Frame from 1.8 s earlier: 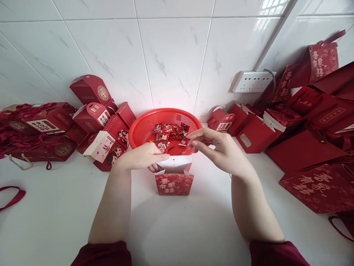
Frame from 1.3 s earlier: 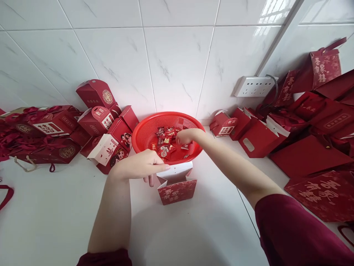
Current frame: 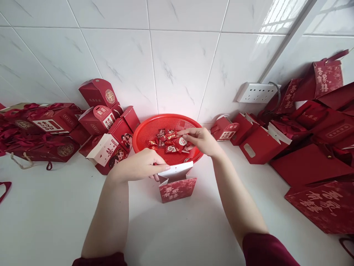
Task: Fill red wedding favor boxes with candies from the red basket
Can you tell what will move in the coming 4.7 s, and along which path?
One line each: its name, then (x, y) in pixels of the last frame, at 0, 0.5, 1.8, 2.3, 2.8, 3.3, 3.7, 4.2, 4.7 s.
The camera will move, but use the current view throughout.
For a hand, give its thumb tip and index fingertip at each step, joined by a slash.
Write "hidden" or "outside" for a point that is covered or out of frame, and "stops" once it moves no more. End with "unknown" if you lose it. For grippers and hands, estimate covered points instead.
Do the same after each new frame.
red floral favor box with gold characters: (177, 185) (179, 187) (181, 191) (175, 181) (173, 180) (173, 179) (175, 178) (175, 180) (176, 181)
small candy with round white label: (183, 141) (197, 141) hidden hidden hidden hidden hidden hidden hidden
left hand: (171, 169)/(152, 171) (171, 174)/(156, 182) (168, 171)/(165, 178) (165, 167)/(160, 176) (164, 170)/(156, 178) (165, 168)/(157, 177) (167, 168)/(157, 177) (169, 170)/(158, 176) (172, 171)/(164, 173)
right hand: (183, 136)/(176, 135) (202, 134)/(195, 131) (200, 131)/(196, 130) (165, 122)/(166, 121) (163, 133)/(164, 131) (170, 136)/(173, 135) (171, 136)/(172, 135) (168, 139)/(169, 137) (186, 135)/(183, 134)

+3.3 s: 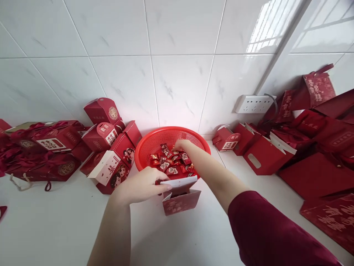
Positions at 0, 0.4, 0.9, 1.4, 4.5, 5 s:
left hand: (172, 186)/(164, 196) (174, 185)/(164, 195) (176, 188)/(165, 194) (180, 189)/(171, 191) (174, 187)/(168, 190) (175, 187)/(169, 190)
right hand: (174, 148)/(177, 147) (175, 148)/(176, 147) (172, 151)/(173, 149) (191, 148)/(187, 147) (184, 146)/(185, 142) unknown

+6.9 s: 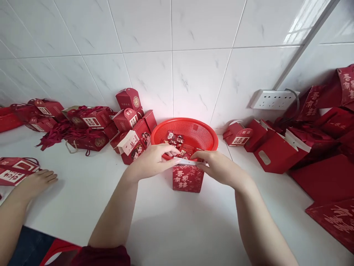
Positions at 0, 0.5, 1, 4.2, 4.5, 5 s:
red floral favor box with gold characters: (188, 177) (190, 179) (188, 182) (119, 166) stops
plain red favor box with oval window: (278, 151) (278, 151) (278, 151) (285, 154) (248, 165) (194, 183)
left hand: (180, 158)/(182, 156) (183, 167)/(187, 163) (183, 175)/(186, 171) (204, 158)/(201, 158) (203, 153)/(205, 150) (191, 163)/(201, 169)
right hand: (199, 163)/(191, 163) (200, 168)/(193, 168) (198, 171)/(194, 174) (311, 144)/(305, 142) (275, 151)/(267, 147) (218, 167)/(203, 170)

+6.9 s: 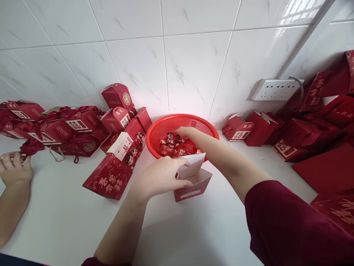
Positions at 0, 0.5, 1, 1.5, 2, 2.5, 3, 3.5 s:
plain red favor box with oval window: (191, 180) (194, 181) (194, 180) (202, 185) (191, 188) (191, 186) (189, 184) (199, 190)
red SWEET candy packet: hidden (200, 135) (210, 149) (214, 157) (192, 171) (190, 186) (188, 186) (190, 193)
left hand: (191, 183)/(189, 173) (190, 180)/(191, 166) (191, 178)/(189, 168) (197, 193)/(192, 177) (185, 183)/(184, 181) (185, 186)/(189, 175) (184, 186)/(190, 176) (189, 195)/(199, 192)

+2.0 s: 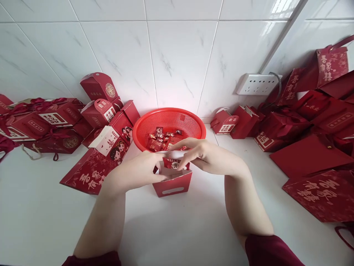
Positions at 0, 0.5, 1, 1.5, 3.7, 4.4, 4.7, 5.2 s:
plain red favor box with oval window: (173, 180) (173, 178) (171, 176) (180, 181) (166, 171) (178, 172) stops
red SWEET candy packet: (174, 163) (173, 178) (170, 178) (171, 184) (160, 178) hidden hidden hidden
red and gold candy packet: hidden hidden hidden hidden hidden (182, 127) (173, 139) (176, 142)
left hand: (168, 175)/(168, 174) (167, 178)/(173, 168) (166, 178)/(173, 168) (170, 186)/(181, 183) (160, 182)/(162, 173) (174, 141)/(170, 142) (173, 136)/(176, 141) (171, 135)/(177, 146)
right hand: (190, 157)/(180, 173) (189, 126)/(181, 126) (173, 138)/(174, 136) (175, 147)/(177, 146) (137, 131)/(137, 130) (187, 122)/(190, 132) (182, 138)/(184, 149) (184, 140)/(187, 152)

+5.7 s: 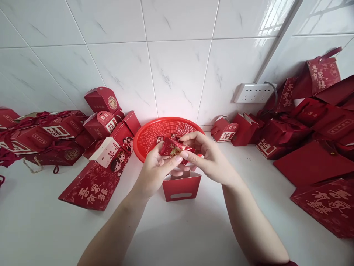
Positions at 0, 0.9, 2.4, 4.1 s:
plain red favor box with oval window: (181, 186) (181, 185) (180, 190) (184, 202)
red and gold candy packet: (174, 149) (182, 146) hidden hidden
left hand: (184, 156)/(183, 148) (177, 166)/(174, 168) (179, 175)/(175, 184) (180, 197)/(173, 197)
right hand: (182, 151)/(180, 143) (191, 149)/(188, 145) (205, 169)/(203, 171) (172, 155)/(174, 152)

